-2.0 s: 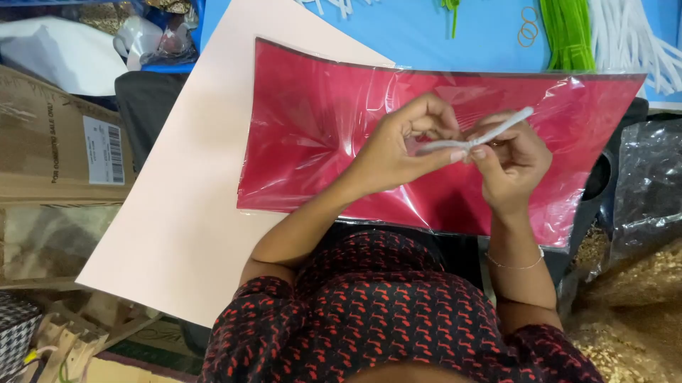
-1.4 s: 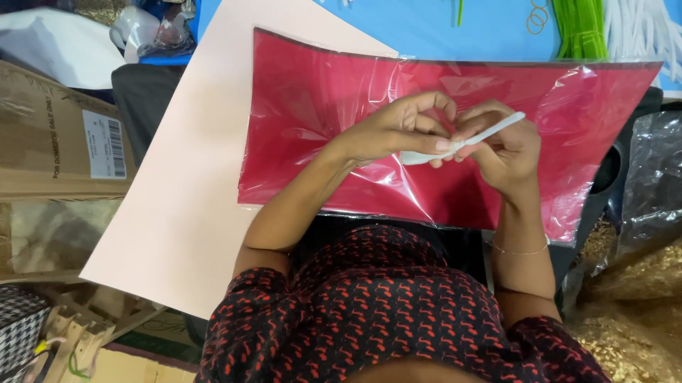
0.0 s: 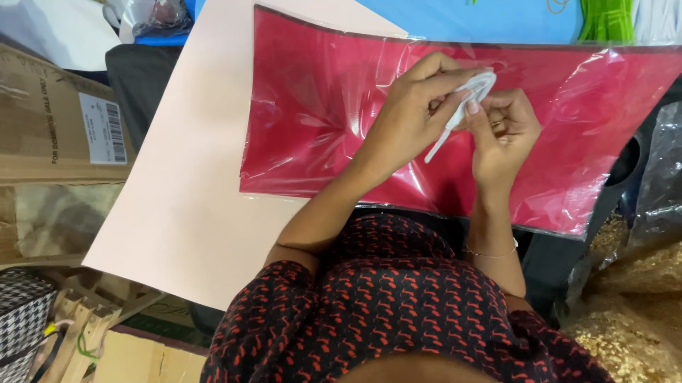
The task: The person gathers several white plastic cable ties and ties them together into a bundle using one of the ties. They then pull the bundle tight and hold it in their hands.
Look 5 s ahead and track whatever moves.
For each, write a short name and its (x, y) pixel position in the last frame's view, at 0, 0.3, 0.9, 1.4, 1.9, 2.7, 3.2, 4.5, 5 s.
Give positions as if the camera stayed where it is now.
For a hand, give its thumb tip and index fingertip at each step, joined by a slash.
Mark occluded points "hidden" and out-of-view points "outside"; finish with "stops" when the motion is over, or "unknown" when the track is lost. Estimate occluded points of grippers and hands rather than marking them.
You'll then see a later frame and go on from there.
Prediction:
white pipe-cleaner petal with stem: (467, 101) (466, 100) (456, 97) (447, 101) (452, 99) (448, 100) (457, 92) (453, 83) (452, 93)
left hand: (471, 93)/(485, 65) (464, 93)/(490, 68) (464, 89)/(468, 77) (455, 100)/(459, 77) (457, 101)/(465, 82) (453, 101)/(461, 89) (461, 115)/(462, 82) (455, 80)/(461, 65) (454, 78)/(470, 61)
right hand: (472, 98)/(479, 111) (481, 87)/(483, 89) (479, 83)/(477, 86) (462, 88)/(469, 82) (469, 90)/(477, 78) (490, 98)/(476, 73) (473, 79)/(495, 54) (457, 86)/(470, 78) (462, 83)/(473, 77)

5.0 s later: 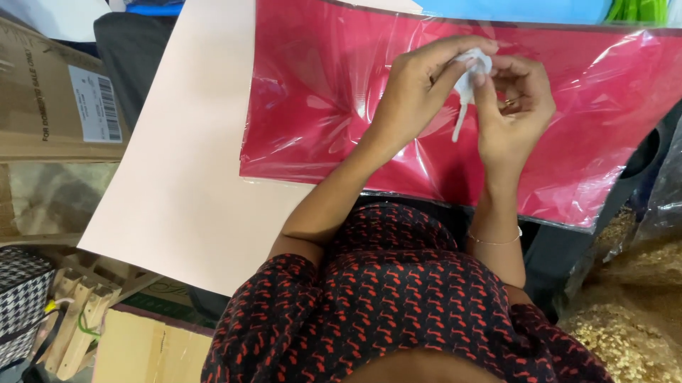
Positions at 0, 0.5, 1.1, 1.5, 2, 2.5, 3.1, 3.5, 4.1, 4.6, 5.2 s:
white pipe-cleaner petal with stem: (469, 77) (469, 80) (472, 70) (482, 72) (487, 61) (484, 74) (486, 71) (482, 70) (483, 48) (469, 54) (460, 58)
left hand: (472, 60)/(492, 42) (478, 64)/(496, 43) (472, 64)/(498, 32) (474, 65)/(508, 33) (482, 52)/(503, 20) (483, 60)/(508, 32) (496, 64)/(505, 47) (493, 56)/(496, 49) (483, 68)/(487, 22) (467, 42)/(477, 9) (458, 40)/(479, 14)
right hand: (481, 67)/(493, 60) (484, 64)/(489, 65) (476, 64)/(490, 46) (501, 56)/(500, 52) (520, 55)/(519, 26) (511, 58)/(511, 57) (498, 63)/(511, 58) (501, 66)/(505, 59) (472, 81)/(479, 76) (475, 82)/(480, 80) (461, 99)/(456, 90)

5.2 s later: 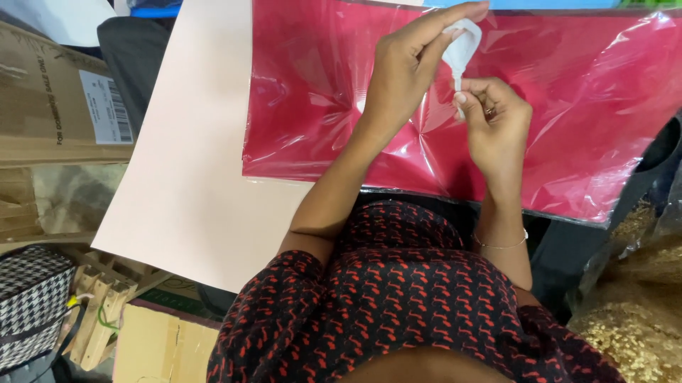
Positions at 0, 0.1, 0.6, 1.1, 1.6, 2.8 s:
white pipe-cleaner petal with stem: (460, 51) (459, 51) (470, 68) (485, 70) (484, 68) (447, 68)
left hand: (456, 33)/(477, 5) (455, 31)/(475, 6) (490, 64)/(500, 41) (479, 53)/(510, 16) (471, 61)/(510, 24) (466, 78)/(462, 5)
right hand: (463, 93)/(457, 84) (455, 94)/(458, 73) (469, 77)/(472, 76) (484, 77)/(489, 85) (481, 72)/(487, 72) (463, 75)/(473, 65)

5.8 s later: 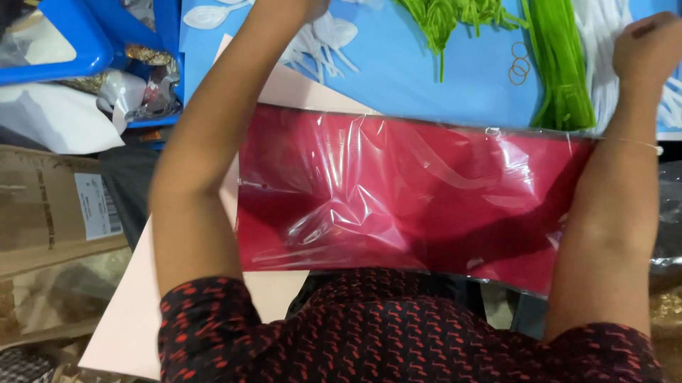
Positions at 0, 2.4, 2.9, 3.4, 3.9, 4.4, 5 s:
single white pipe cleaner: hidden hidden (425, 154) (365, 183) (377, 173) (420, 185) (422, 184)

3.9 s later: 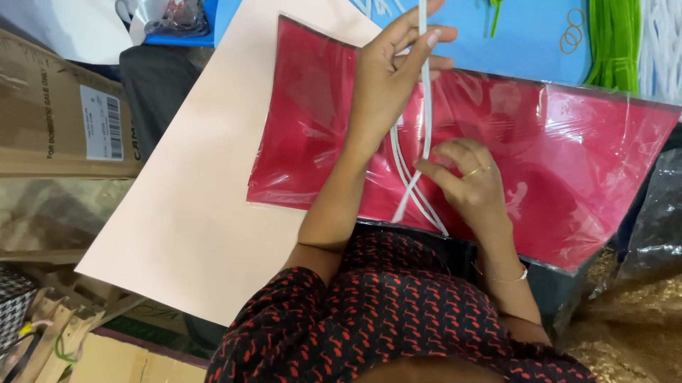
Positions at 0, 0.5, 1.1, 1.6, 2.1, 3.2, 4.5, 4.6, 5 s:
single white pipe cleaner: (426, 96) (477, 106) (478, 105) (478, 93) (431, 97) (440, 120) (443, 101) (450, 99) (462, 93)
left hand: (435, 35)/(439, 3) (476, 84)/(504, 64) (481, 93)/(513, 74) (483, 95)/(515, 79) (422, 57)/(454, 68) (416, 64)/(424, 81) (438, 69)/(467, 37) (446, 72)/(474, 37) (464, 82)/(480, 45)
right hand: (430, 161)/(422, 160) (472, 127)/(469, 136) (470, 122)/(469, 133) (467, 121)/(464, 130) (428, 149)/(432, 148) (457, 147)/(466, 154) (460, 141)/(473, 146) (464, 140)/(478, 146) (467, 141)/(483, 145)

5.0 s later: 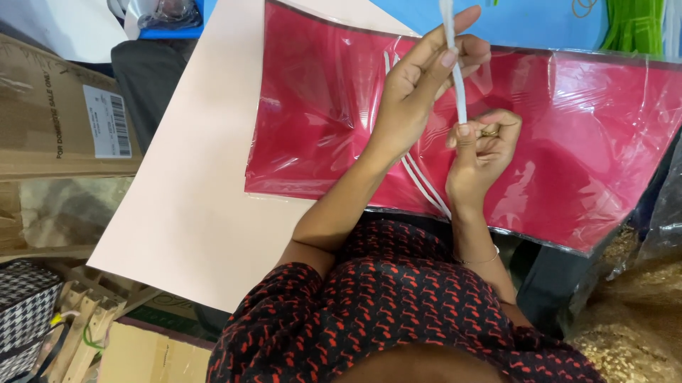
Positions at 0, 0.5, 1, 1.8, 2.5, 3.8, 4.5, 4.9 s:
single white pipe cleaner: (456, 69) (457, 65) (450, 71) (456, 66) (460, 98) (481, 81) (480, 85) (473, 86)
left hand: (454, 57)/(471, 16) (465, 65)/(478, 24) (443, 47)/(460, 9) (451, 51)/(464, 9) (468, 68)/(488, 40) (479, 87)/(497, 70) (478, 85)/(500, 88) (471, 87)/(491, 87)
right hand: (465, 122)/(482, 125) (458, 124)/(476, 123) (458, 124)/(472, 130) (461, 120)/(466, 113) (455, 115)/(451, 117) (467, 96)/(464, 111) (464, 102)/(466, 97) (464, 106)/(462, 108)

